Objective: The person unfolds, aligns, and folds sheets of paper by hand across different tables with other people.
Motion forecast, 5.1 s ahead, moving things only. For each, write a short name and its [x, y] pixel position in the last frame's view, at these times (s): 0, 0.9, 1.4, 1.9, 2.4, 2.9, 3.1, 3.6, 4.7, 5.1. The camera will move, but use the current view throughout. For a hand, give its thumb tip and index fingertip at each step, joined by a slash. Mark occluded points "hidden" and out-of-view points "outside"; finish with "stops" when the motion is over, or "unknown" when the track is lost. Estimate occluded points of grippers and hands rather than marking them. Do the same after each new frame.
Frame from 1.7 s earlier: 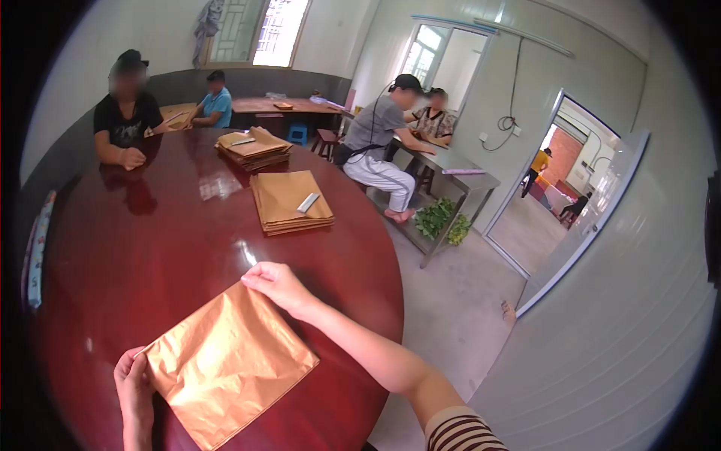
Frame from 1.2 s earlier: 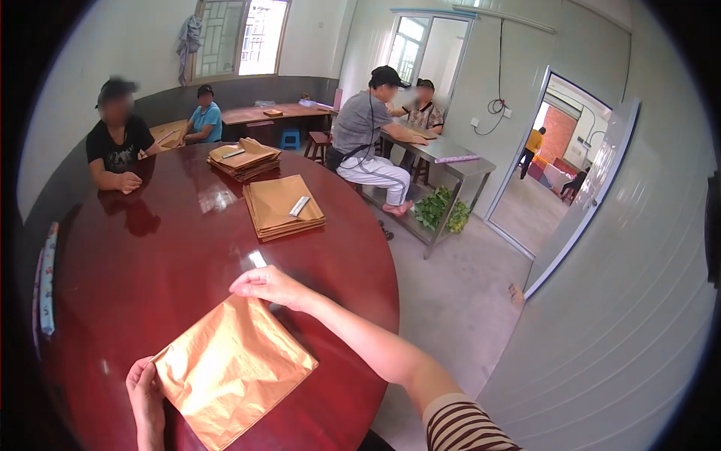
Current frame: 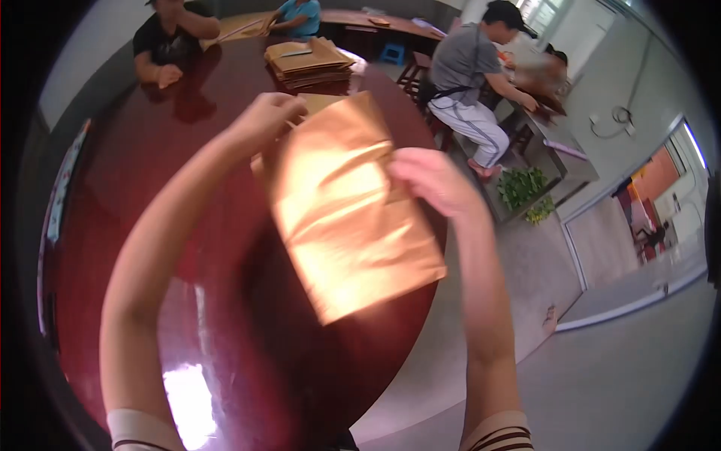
small folded gold paper: [349, 205] [322, 134] [330, 125] [329, 129] [346, 114] stops
small flat grey strip: [342, 144] [236, 181] [297, 125] [308, 131] [291, 141] hidden hidden hidden hidden hidden
large gold and pinkish-brown paper sheets: [534, 103] [534, 103] [534, 103] [534, 103] [534, 103] [534, 103] [534, 103] [534, 103] [546, 127] [546, 131]
left hand: [303, 105]/[303, 115] [240, 189]/[226, 200] [295, 131]/[279, 134] [309, 137]/[295, 133] [296, 139]/[270, 132] [446, 74]/[446, 68] [498, 87]/[499, 84] [548, 115]/[550, 112] [566, 146]/[563, 135] [564, 152]/[564, 145]
right hand: [394, 170]/[387, 171] [364, 109]/[359, 114] [363, 115]/[362, 123] [359, 118]/[370, 121] [414, 139]/[412, 135] [525, 209]/[521, 209] [533, 203]/[531, 204] [565, 172]/[562, 173] [567, 153]/[568, 155] [572, 160]/[570, 160]

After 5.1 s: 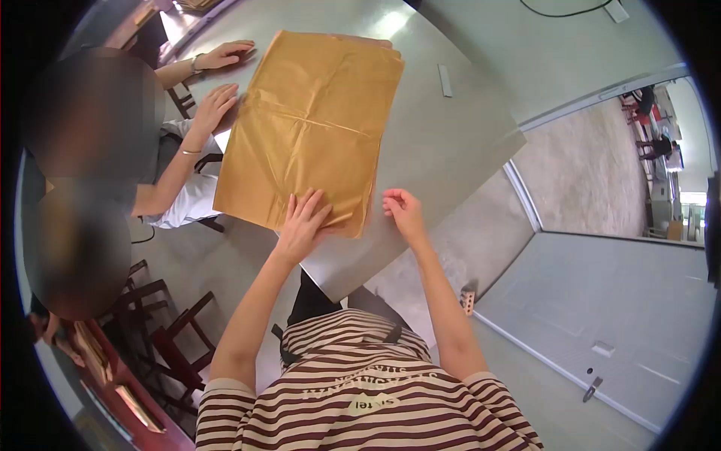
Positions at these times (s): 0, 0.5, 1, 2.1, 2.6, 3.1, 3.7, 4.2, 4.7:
large gold and pinkish-brown paper sheets: [310, 130] [309, 127] [304, 129] [306, 134] [299, 129] [285, 130] [270, 108] [286, 111] [273, 109]
left hand: [329, 230]/[328, 203] [318, 212]/[318, 210] [304, 203]/[308, 212] [179, 150]/[180, 153] [155, 156]/[154, 158] [301, 182]/[259, 158] [336, 195]/[311, 186] [192, 165]/[195, 167] [275, 202]/[264, 218]
right hand: [387, 198]/[384, 193] [365, 227]/[363, 211] [354, 212]/[354, 206] [399, 91]/[398, 84] [387, 94]/[388, 91] [357, 60]/[358, 58] [287, 41]/[287, 39] [367, 17]/[369, 15] [384, 65]/[388, 57]

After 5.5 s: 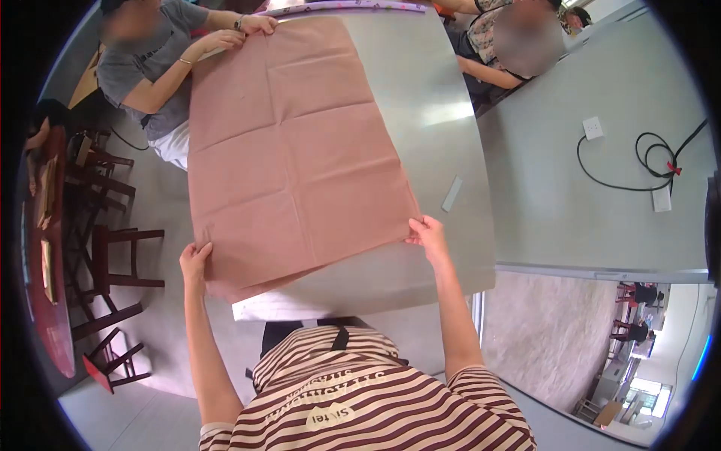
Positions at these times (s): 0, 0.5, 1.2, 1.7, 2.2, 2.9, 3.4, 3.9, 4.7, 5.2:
large gold and pinkish-brown paper sheets: [291, 158] [304, 184] [289, 187] [276, 203] [264, 211] [259, 221] [266, 219] [263, 216] [265, 218] [269, 214]
left hand: [210, 244]/[205, 243] [222, 263]/[218, 257] [249, 305]/[236, 298] [235, 308]/[229, 302] [236, 301]/[226, 301] [232, 298]/[228, 298] [232, 296]/[229, 290] [226, 289]/[229, 288] stops
right hand: [411, 220]/[409, 221] [427, 240]/[432, 237] [249, 302]/[242, 294] [240, 291]/[239, 287] [243, 289]/[237, 284] [245, 300]/[239, 294] [242, 290]/[239, 287] [238, 292]/[237, 290] [238, 299]/[233, 294] [239, 293]/[237, 291]

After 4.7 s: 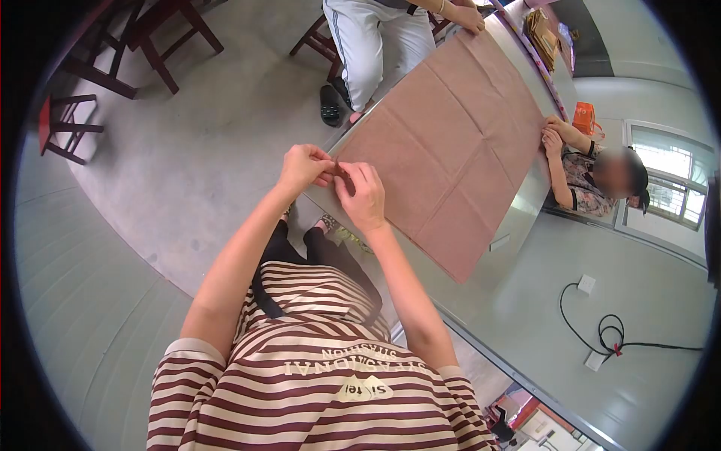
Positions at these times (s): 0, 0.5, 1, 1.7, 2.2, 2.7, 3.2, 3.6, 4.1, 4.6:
large gold and pinkish-brown paper sheets: [448, 152] [449, 152] [448, 150] [451, 152] [453, 152] [459, 156] [464, 156] [477, 158] [477, 154] [469, 148]
left hand: [330, 162]/[328, 161] [328, 159]/[328, 162] [328, 157]/[329, 162] [331, 156]/[330, 163] [333, 160]/[331, 164] [340, 156]/[337, 160] [355, 169]/[370, 151] [377, 163]/[387, 158] [369, 155]/[379, 138] [343, 172]/[334, 165]
right hand: [341, 178]/[345, 170] [341, 173]/[345, 170] [338, 175]/[338, 167] [337, 172]/[339, 167] [343, 176]/[346, 166] [349, 176]/[353, 168] [374, 178]/[377, 173] [391, 176]/[396, 169] [394, 175]/[399, 175] [381, 176]/[386, 177]

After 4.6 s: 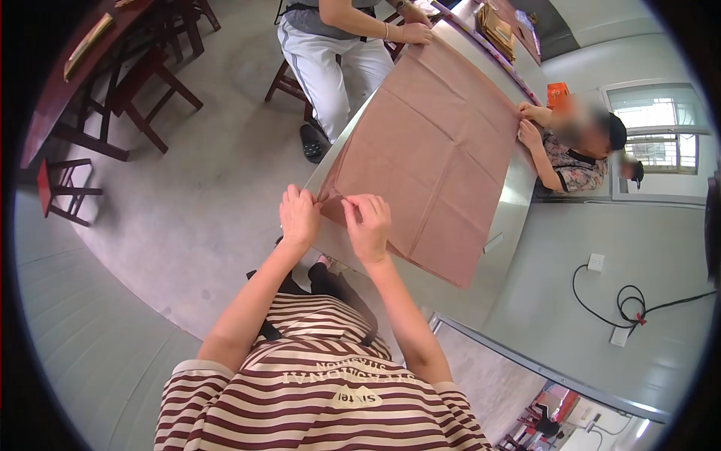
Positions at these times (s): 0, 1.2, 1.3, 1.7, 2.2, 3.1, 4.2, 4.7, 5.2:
large gold and pinkish-brown paper sheets: [428, 158] [471, 157] [477, 157] [487, 159] [492, 167] [504, 165] [523, 174] [530, 171] [553, 166]
left hand: [318, 206]/[309, 200] [360, 181]/[380, 170] [367, 177]/[386, 168] [397, 166]/[399, 162] [389, 173]/[402, 148] [422, 148]/[426, 149] [401, 88]/[403, 89] [370, 82]/[372, 82] [398, 81]/[402, 84]
right hand: [347, 203]/[352, 202] [390, 185]/[393, 181] [394, 184]/[397, 180] [424, 183]/[429, 176] [417, 186]/[421, 183] [428, 181]/[436, 177] [528, 268]/[529, 266] [550, 255]/[549, 253] [568, 253]/[569, 252]

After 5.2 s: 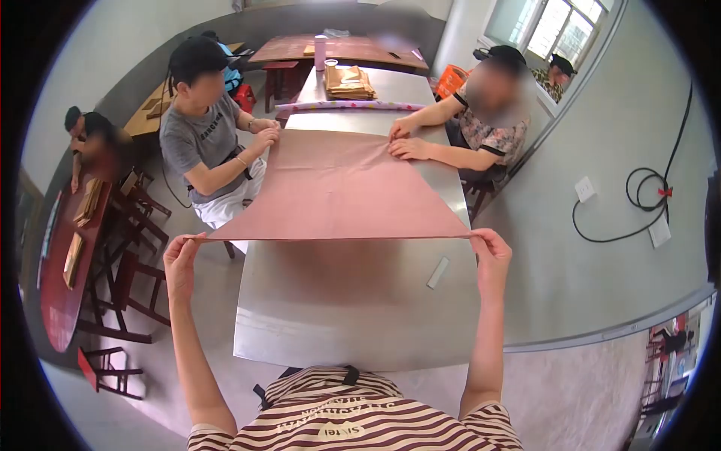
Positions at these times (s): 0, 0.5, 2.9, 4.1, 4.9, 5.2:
large gold and pinkish-brown paper sheets: [338, 189] [304, 189] [150, 255] [105, 268] [53, 242] [69, 203]
left hand: [191, 240]/[196, 238] [197, 245]/[202, 243] [108, 282]/[113, 278] [57, 317]/[57, 311] [32, 264]/[33, 260] unknown
right hand: [472, 236]/[471, 234] [480, 238]/[475, 238] [371, 254]/[364, 246] [59, 324]/[56, 322] [45, 209]/[45, 210] [84, 140]/[85, 139]

